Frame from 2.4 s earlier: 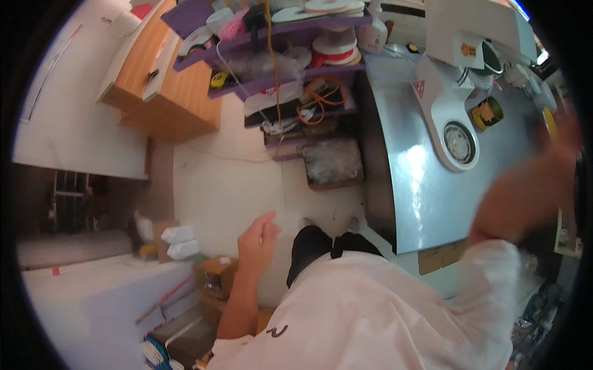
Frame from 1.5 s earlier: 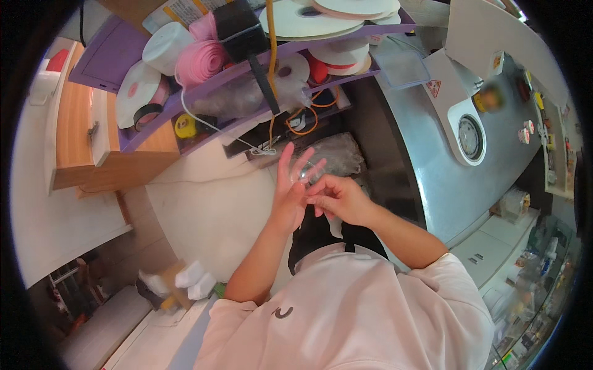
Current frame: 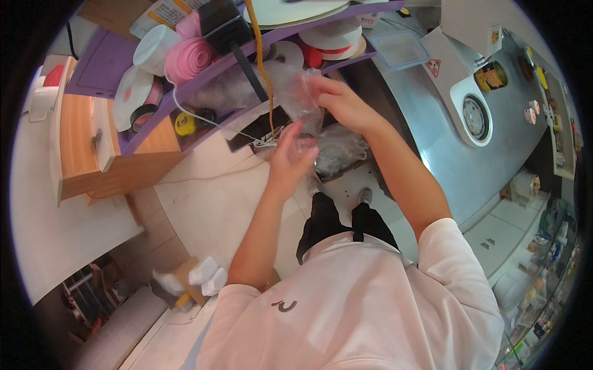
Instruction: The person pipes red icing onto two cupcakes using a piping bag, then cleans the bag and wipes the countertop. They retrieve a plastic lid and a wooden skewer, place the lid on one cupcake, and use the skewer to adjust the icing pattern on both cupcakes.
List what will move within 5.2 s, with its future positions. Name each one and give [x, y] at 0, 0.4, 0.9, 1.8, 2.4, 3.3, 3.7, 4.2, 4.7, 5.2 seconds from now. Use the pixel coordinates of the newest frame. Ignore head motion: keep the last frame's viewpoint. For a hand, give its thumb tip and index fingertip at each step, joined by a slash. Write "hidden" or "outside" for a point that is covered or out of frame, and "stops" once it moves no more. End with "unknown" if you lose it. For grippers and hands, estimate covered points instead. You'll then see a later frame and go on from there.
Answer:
clear plastic lid: [305, 150] [320, 150] [303, 154] [283, 149] [443, 237] [531, 230] [521, 149] [510, 130] [514, 135] [514, 135]
clear plastic lid: hidden hidden hidden [336, 60] [475, 201] [534, 234] [538, 196] [545, 124] [538, 105] [535, 106]
clear plastic sleeve of lids: [261, 91] [248, 91] [243, 89] [260, 79] [287, 71] [287, 71] hidden hidden hidden hidden
left hand: [315, 150]/[302, 121] [333, 152]/[320, 118] [312, 158]/[303, 132] [289, 146]/[283, 126] [450, 265]/[471, 211] [535, 237]/[536, 228] [524, 156]/[525, 141] [513, 131]/[512, 120] [541, 143]/[539, 138] [538, 142]/[537, 136]
right hand: [314, 93]/[298, 81] [297, 77]/[292, 79] [280, 72]/[279, 62] [329, 54]/[330, 55] [478, 195]/[462, 207] [535, 241]/[537, 227] [540, 194]/[539, 190] [543, 129]/[544, 115] [536, 114]/[539, 96] [533, 114]/[536, 95]

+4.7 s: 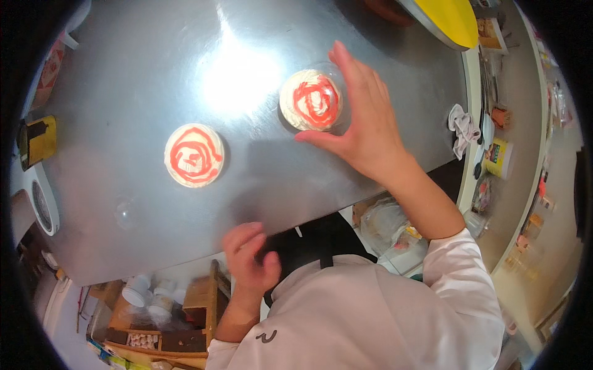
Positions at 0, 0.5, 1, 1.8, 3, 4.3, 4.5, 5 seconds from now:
dessert cup with cream and red spiral icing: [195, 155] [195, 155] [195, 155] [195, 155] [195, 155] [195, 155] [195, 155] [192, 168]
dessert cup with cream and red looped icing: [310, 100] [310, 100] [310, 100] [312, 102] [295, 108] stops
clear plastic lid: [125, 213] [125, 213] [125, 213] [125, 213] [125, 213] [195, 158] [134, 208] [146, 187]
clear plastic lid: [320, 97] [303, 100] [306, 100] [313, 99] [300, 106] stops
left hand: [267, 251]/[254, 235] [288, 232]/[279, 217] [295, 196]/[267, 169] [328, 127]/[287, 74] [144, 225]/[106, 235] [221, 174]/[160, 145] [153, 221]/[119, 197] [123, 217]/[145, 163]
right hand: [310, 136]/[341, 49] [297, 135]/[311, 52] [326, 131]/[362, 60] [340, 89]/[330, 77] [316, 225]/[303, 212] [225, 160]/[224, 119] [241, 165]/[244, 110] [225, 187]/[226, 120]

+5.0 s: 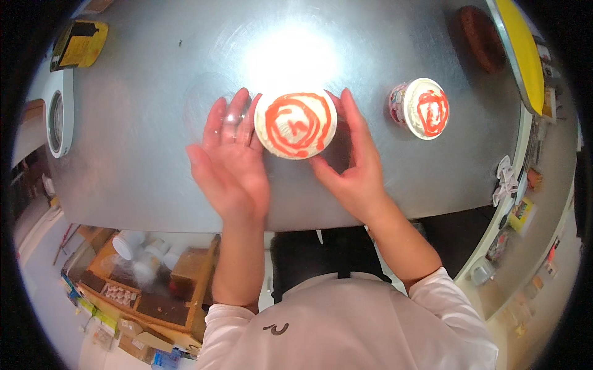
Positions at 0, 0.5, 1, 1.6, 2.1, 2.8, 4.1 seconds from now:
dessert cup with cream and red spiral icing: [296, 123] [331, 232] [312, 175] [291, 128] [290, 126] [289, 124] [296, 121]
clear plastic lid: [221, 125] [121, 268] [189, 236] [216, 107] [217, 97] [220, 82] hidden
left hand: [175, 151]/[225, 98] [114, 346]/[135, 159] [138, 287]/[175, 136] [184, 120]/[220, 80] unknown
right hand: [314, 159]/[350, 89] [331, 270]/[429, 157] [324, 214]/[393, 134] [335, 155]/[350, 113] [342, 141]/[336, 122] [353, 129]/[343, 111] [535, 169]/[534, 173]

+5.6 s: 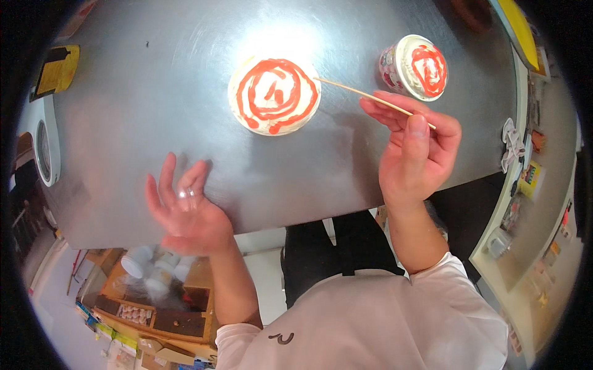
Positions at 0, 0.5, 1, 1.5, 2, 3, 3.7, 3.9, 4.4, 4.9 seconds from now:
clear plastic lid: [174, 202] [174, 199] [174, 198] [173, 197] hidden hidden [223, 133] [245, 110] [256, 102] [253, 103]
right hand: [416, 122]/[424, 106] [407, 114]/[420, 103] [404, 113]/[417, 101] [405, 112]/[413, 99] [416, 104]/[416, 92] [527, 156]/[529, 154] [440, 194]/[452, 163] [332, 152]/[332, 79] [311, 134]/[309, 76] [306, 133]/[305, 77]

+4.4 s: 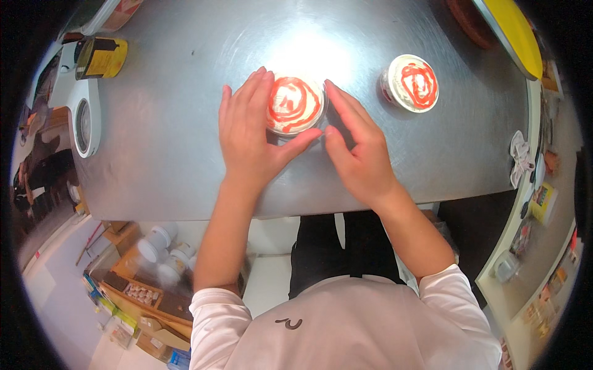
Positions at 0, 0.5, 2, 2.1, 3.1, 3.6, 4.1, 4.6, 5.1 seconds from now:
dessert cup with cream and red spiral icing: [294, 105] [294, 105] [287, 101] [286, 101] [293, 97] outside hidden [524, 331] [438, 250]
clear plastic lid: [295, 105] [292, 105] [288, 100] [287, 99] [294, 92] [490, 333] hidden [535, 306] [433, 236]
left hand: [312, 130]/[274, 74] [311, 131]/[270, 75] [313, 126]/[255, 75] [314, 126]/[256, 74] [310, 120]/[263, 74] outside/[431, 227] unknown
right hand: [332, 131]/[333, 90] [329, 131]/[330, 91] [310, 73]/[306, 67] [308, 70]/[304, 66] [315, 105]/[323, 76] unknown

